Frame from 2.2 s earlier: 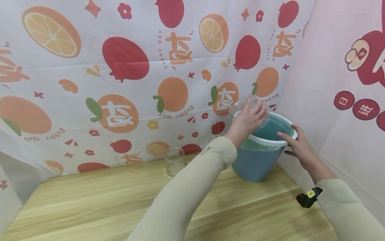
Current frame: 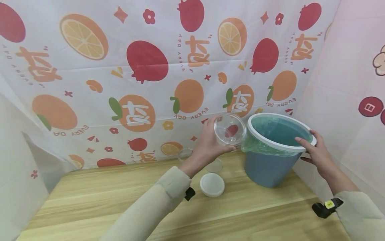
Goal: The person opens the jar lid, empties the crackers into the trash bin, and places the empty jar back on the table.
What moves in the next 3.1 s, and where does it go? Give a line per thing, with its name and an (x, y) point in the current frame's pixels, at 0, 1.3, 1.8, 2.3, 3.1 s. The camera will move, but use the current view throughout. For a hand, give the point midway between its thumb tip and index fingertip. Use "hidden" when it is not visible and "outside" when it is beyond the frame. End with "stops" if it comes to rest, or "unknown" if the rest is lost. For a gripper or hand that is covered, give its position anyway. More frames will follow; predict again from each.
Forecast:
clear plastic jar: (227, 131) (181, 166) (180, 177) (183, 179) (185, 182)
left hand: (221, 131) (174, 165) (171, 175) (173, 177) (174, 179)

